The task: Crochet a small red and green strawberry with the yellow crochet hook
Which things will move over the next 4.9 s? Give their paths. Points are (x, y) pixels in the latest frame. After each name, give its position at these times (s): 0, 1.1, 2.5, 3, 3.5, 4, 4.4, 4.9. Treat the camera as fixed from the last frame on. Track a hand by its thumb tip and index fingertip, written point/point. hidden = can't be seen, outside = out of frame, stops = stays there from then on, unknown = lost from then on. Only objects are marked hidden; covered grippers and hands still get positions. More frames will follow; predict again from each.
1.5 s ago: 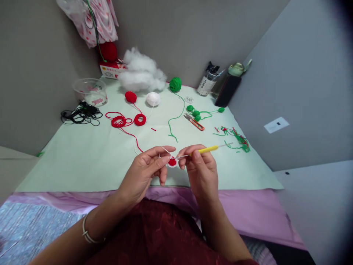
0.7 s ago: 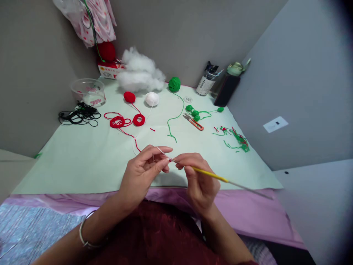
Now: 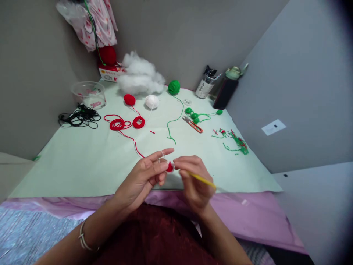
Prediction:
yellow crochet hook: (202, 179) (200, 163) (196, 156) (193, 160) (203, 158) (208, 162) (198, 160) (190, 160)
small red and white crochet piece: (170, 167) (171, 170) (182, 171) (184, 187) (196, 186) (203, 193) (190, 189) (177, 186)
green yarn strand: (175, 120) (175, 120) hidden (171, 125) (185, 131) (179, 133) (173, 127) (161, 125)
right hand: (180, 169)/(173, 165) (181, 162)/(173, 161) (183, 158)/(179, 155) (177, 169)/(176, 173) (192, 170)/(189, 173) (198, 175)/(195, 181) (184, 170)/(182, 174) (174, 168)/(173, 174)

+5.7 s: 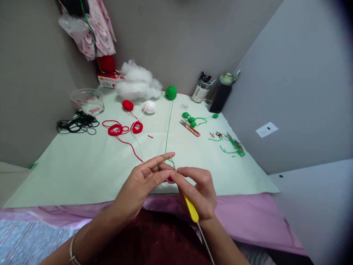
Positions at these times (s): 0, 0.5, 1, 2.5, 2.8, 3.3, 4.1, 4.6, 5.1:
yellow crochet hook: (190, 207) (209, 169) (210, 178) (213, 197) (210, 195) (206, 204) (205, 183) (203, 169) (204, 165)
small red and white crochet piece: (171, 178) (167, 179) (164, 173) (170, 173) (170, 173) (169, 173) (171, 176) (176, 173) (183, 174)
left hand: (172, 168)/(175, 154) (171, 169)/(174, 157) (171, 167)/(173, 158) (172, 170)/(173, 159) (173, 169)/(174, 158) (173, 171)/(170, 154) (176, 176)/(172, 155) (173, 171)/(173, 152) (177, 178)/(184, 165)
right hand: (176, 181)/(170, 174) (193, 165)/(186, 167) (187, 171)/(181, 168) (187, 184)/(179, 181) (186, 182)/(178, 180) (178, 184)/(174, 181) (181, 177)/(175, 176) (186, 166)/(183, 167) (192, 165)/(188, 168)

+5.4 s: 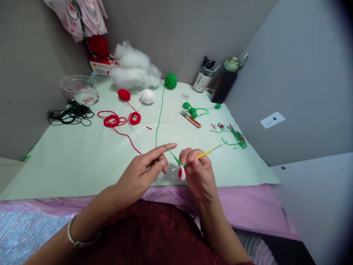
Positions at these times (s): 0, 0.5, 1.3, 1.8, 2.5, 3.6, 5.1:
yellow crochet hook: (201, 155) (202, 159) (187, 164) (188, 162) (188, 162) (192, 175) (209, 161)
small red and white crochet piece: (181, 173) (176, 179) (165, 181) (172, 179) (174, 180) (165, 168) (165, 169)
left hand: (167, 159)/(175, 146) (175, 166)/(181, 145) (168, 166)/(174, 154) (158, 168)/(163, 170) (165, 168)/(169, 148) (158, 153)/(163, 147) (170, 166)/(169, 145)
right hand: (190, 158)/(187, 162) (186, 166)/(182, 169) (170, 173)/(167, 179) (172, 169)/(169, 176) (172, 172)/(170, 177) (170, 166)/(164, 164) (188, 162)/(183, 163)

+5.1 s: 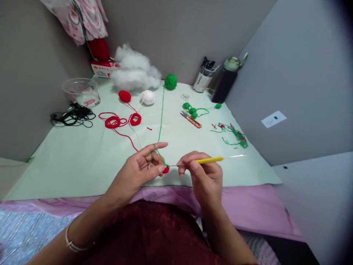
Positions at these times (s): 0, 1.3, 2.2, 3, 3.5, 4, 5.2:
yellow crochet hook: (208, 160) (198, 166) (200, 162) (200, 167) stops
small red and white crochet piece: (165, 169) (171, 167) (177, 168) stops
left hand: (170, 166)/(169, 145) (177, 169)/(175, 146) (165, 157)/(173, 147) (170, 150)/(179, 148) (164, 155)/(171, 150) (171, 160)/(172, 159) (171, 159)/(171, 157)
right hand: (188, 162)/(183, 163) (178, 162)/(173, 161) (179, 159)/(179, 156) stops

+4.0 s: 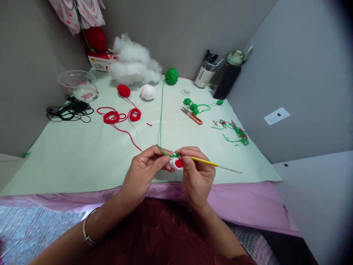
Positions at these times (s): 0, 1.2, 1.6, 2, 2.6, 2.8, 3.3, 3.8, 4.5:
yellow crochet hook: (204, 161) (202, 163) (200, 167) (203, 154) (213, 159) (212, 171) (197, 178) (200, 171) (184, 193)
small red and white crochet piece: (177, 163) (176, 163) (174, 163) (169, 162) (169, 164) (169, 164) (171, 161) stops
left hand: (171, 156)/(173, 155) (171, 156)/(171, 153) (175, 162)/(173, 153) (171, 157)/(171, 150) (168, 158)/(170, 151) (170, 158)/(171, 151) (169, 156)/(168, 143) (164, 158)/(172, 141) (170, 159)/(171, 146)
right hand: (182, 155)/(182, 154) (181, 156)/(181, 155) (179, 157)/(177, 155) (186, 152)/(181, 152) (192, 159)/(184, 160) (187, 166)/(179, 164) (176, 162)/(171, 158) (177, 162)/(172, 159) (172, 172)/(168, 167)

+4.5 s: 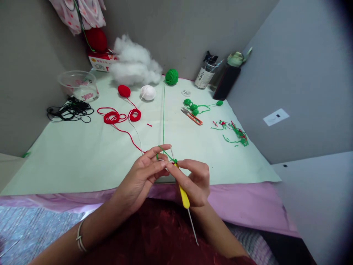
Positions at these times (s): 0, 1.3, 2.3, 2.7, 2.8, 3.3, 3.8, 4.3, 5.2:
yellow crochet hook: (184, 194) (210, 186) (207, 160) (204, 155) (206, 152) (212, 174) (213, 174) (189, 186) (204, 156)
small red and white crochet piece: (173, 164) (171, 167) (165, 165) (172, 166) (171, 166) (169, 164) (165, 160) (168, 161) (170, 162)
right hand: (172, 172)/(169, 167) (186, 174)/(178, 169) (186, 158)/(181, 157) (188, 154)/(183, 155) (192, 152)/(185, 156) (188, 168)/(179, 165) (188, 165)/(178, 161) (175, 166)/(170, 159) (187, 154)/(180, 154)

